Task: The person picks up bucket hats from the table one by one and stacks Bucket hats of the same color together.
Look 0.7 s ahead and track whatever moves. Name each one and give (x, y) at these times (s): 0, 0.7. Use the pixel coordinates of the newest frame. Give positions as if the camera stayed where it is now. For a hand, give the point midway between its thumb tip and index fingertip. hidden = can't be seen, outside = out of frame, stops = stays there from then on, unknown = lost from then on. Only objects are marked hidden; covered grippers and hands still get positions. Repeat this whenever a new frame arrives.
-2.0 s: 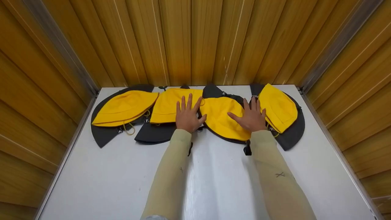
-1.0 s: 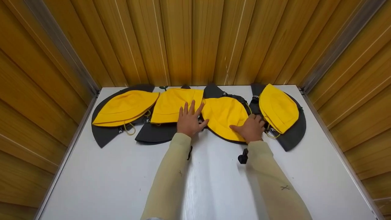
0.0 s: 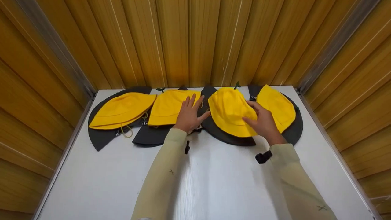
left hand: (210, 106) (209, 115)

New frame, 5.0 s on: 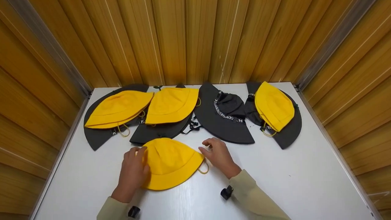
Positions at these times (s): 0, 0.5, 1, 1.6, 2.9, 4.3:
yellow bucket hat: (274, 106) (274, 106) (274, 106) (274, 105) (270, 102) (271, 79)
left hand: (151, 157) (176, 167) unknown
right hand: (205, 148) (242, 122) (276, 116) (289, 123) (278, 113) (281, 90)

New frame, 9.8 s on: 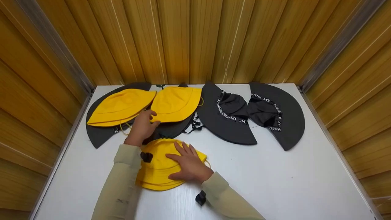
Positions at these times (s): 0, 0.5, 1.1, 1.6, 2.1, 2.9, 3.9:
yellow bucket hat: (175, 105) (176, 105) (177, 104) (181, 99) (186, 94) (193, 87) (201, 90)
left hand: (161, 121) (158, 109) (161, 112) (167, 104) (174, 103) (176, 99) (161, 94)

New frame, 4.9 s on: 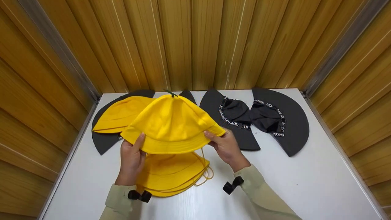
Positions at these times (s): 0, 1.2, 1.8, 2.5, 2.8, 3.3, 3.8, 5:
yellow bucket hat: (172, 125) (167, 157) (165, 163) stops
yellow bucket hat: (120, 114) (120, 114) (120, 114) (120, 114) (120, 114) (120, 114) (120, 114) (128, 112)
left hand: (144, 131) (136, 157) (136, 164) (137, 166) (137, 166) (136, 164) (138, 162) (129, 126)
right hand: (208, 131) (201, 157) (200, 159) (199, 160) (199, 158) (179, 163) (174, 170) unknown

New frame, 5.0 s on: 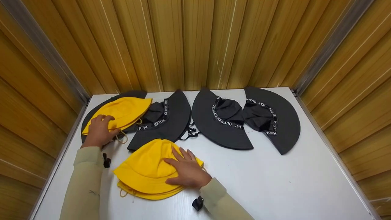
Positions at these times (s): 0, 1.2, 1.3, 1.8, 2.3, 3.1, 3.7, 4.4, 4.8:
yellow bucket hat: (118, 114) (120, 112) (120, 112) (124, 108) (127, 107) (149, 116) (175, 118) (181, 104) (176, 111)
left hand: (120, 128) (110, 128) (108, 129) (108, 123) (110, 122) (125, 111) (154, 115) (132, 108) (138, 109)

